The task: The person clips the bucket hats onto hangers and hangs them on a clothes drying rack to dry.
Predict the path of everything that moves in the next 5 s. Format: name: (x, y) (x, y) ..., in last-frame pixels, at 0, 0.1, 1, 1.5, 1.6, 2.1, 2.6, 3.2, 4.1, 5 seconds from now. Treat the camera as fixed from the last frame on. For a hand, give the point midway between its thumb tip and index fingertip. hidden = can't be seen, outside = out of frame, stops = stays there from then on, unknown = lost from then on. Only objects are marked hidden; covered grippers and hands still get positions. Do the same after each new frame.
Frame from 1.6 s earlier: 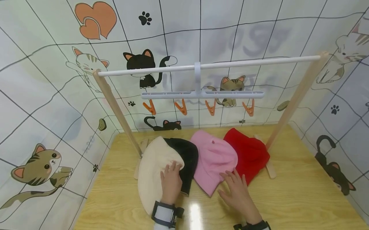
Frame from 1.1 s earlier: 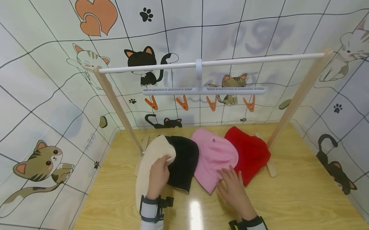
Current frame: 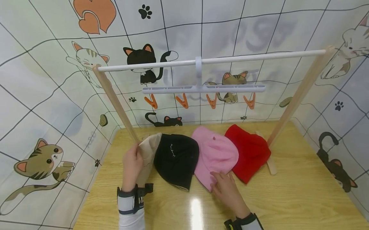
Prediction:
cream bucket hat: (147, 155) (149, 154) (155, 149) (158, 150) (158, 150) (156, 151) (156, 151) (157, 150) (156, 150) (156, 145)
left hand: (142, 146) (142, 145) (147, 138) (150, 138) (150, 138) (149, 139) (149, 138) (149, 139) (150, 138) (148, 130)
right hand: (214, 180) (213, 181) (205, 166) (190, 147) (187, 145) (179, 128) (170, 121) (159, 103) (150, 95) (149, 102)

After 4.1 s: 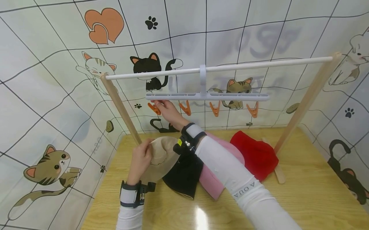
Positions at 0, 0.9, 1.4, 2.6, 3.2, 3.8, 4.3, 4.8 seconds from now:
cream bucket hat: (161, 156) (160, 151) (161, 150) (160, 146) (158, 146) (157, 146) (155, 145) (151, 146)
pale blue hanger with orange clips: (204, 96) (206, 97) (206, 97) (203, 101) (202, 101) (197, 97) (189, 95) (189, 95)
left hand: (154, 143) (153, 136) (155, 133) (152, 129) (150, 126) (150, 128) (147, 127) (143, 129)
right hand: (155, 101) (154, 108) (154, 111) (155, 112) (155, 112) (161, 115) (171, 122) (181, 125)

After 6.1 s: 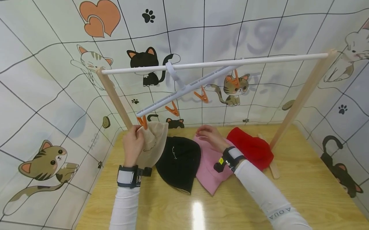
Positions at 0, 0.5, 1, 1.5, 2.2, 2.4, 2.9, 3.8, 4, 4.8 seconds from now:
cream bucket hat: (151, 145) (150, 147) (158, 159) stops
left hand: (142, 129) (140, 128) (139, 127) (145, 126) (176, 134) (186, 140) (203, 152) (210, 160) (210, 161) (202, 162)
right hand: (200, 131) (200, 132) (199, 134) (200, 133) (195, 119) (190, 113) (178, 104) (171, 104) stops

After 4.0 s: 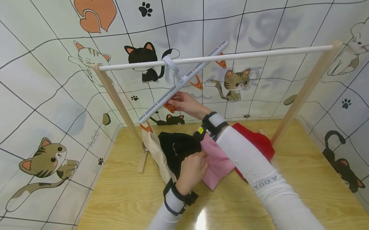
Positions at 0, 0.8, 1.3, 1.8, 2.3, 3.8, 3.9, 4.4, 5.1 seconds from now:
black bucket hat: (178, 151) (178, 151) (177, 151) (177, 150) (175, 149) (174, 134) stops
left hand: (210, 158) (202, 159) (201, 153) (197, 153) (193, 153) (170, 131) (170, 129) (170, 125) (172, 120)

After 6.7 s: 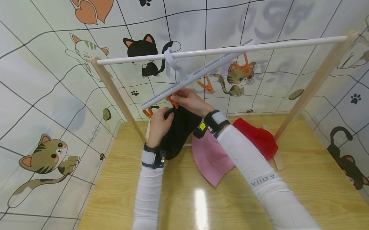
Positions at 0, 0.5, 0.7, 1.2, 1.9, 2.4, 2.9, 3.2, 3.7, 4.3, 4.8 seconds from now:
black bucket hat: (179, 130) (179, 129) (178, 129) (177, 131) (167, 125) stops
pink bucket hat: (212, 155) (212, 155) (212, 155) (212, 155) (212, 155) (212, 155) (212, 155) (212, 155) (212, 155) (212, 155) (219, 151)
left hand: (175, 112) (174, 110) (173, 108) (174, 110) (176, 109) (186, 113) (196, 120) (197, 121) (199, 124) (211, 136) (222, 152)
right hand: (173, 96) (172, 96) (172, 96) (174, 96) (202, 96) (214, 81) (202, 66) (201, 67) (200, 76) (201, 82) (199, 86)

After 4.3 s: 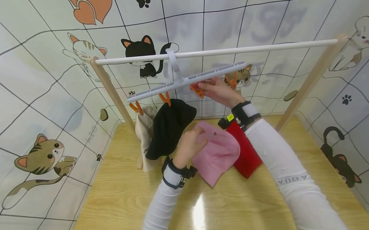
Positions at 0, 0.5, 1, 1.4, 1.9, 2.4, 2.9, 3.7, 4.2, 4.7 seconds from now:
pink bucket hat: (217, 152) (217, 149) (215, 147) (213, 147) (210, 147) (203, 149) (198, 150) (188, 143) (194, 133) (195, 131)
left hand: (208, 136) (219, 152) (227, 159) (230, 166) (219, 168) (220, 167) (211, 161) (199, 146) (190, 128) (190, 122)
right hand: (199, 82) (196, 87) (198, 89) stops

